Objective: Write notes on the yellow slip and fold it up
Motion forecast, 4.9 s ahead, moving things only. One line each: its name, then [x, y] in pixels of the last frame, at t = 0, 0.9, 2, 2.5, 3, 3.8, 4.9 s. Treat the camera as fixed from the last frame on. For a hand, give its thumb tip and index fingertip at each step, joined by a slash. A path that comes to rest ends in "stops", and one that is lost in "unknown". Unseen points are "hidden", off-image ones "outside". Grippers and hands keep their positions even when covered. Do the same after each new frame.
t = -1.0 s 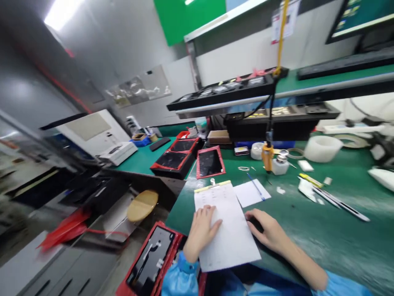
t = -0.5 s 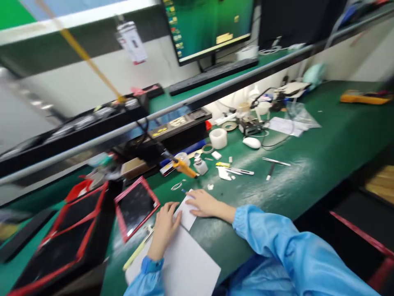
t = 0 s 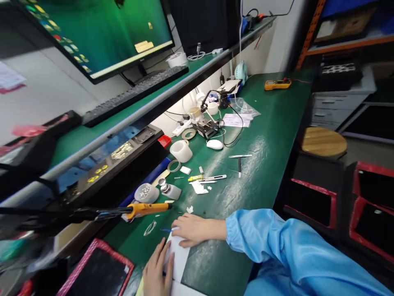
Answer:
clipboard with white sheets: [172, 289] outside [175, 283] hidden hidden outside [200, 240]
thin masking tape ring: [188, 133] [188, 133] [188, 133] [188, 130] [189, 130] [209, 223] hidden
small white paper slip: [179, 253] [210, 233] [213, 209] stops
blue pen: [167, 230] [200, 211] [214, 194] stops
left hand: [165, 256]/[167, 243] outside outside/[147, 284] unknown
right hand: [175, 246]/[174, 236] [212, 225]/[202, 222] [204, 151]/[204, 150] [188, 145]/[188, 142] [190, 137]/[193, 137] [220, 212]/[209, 217] [218, 218]/[216, 219]

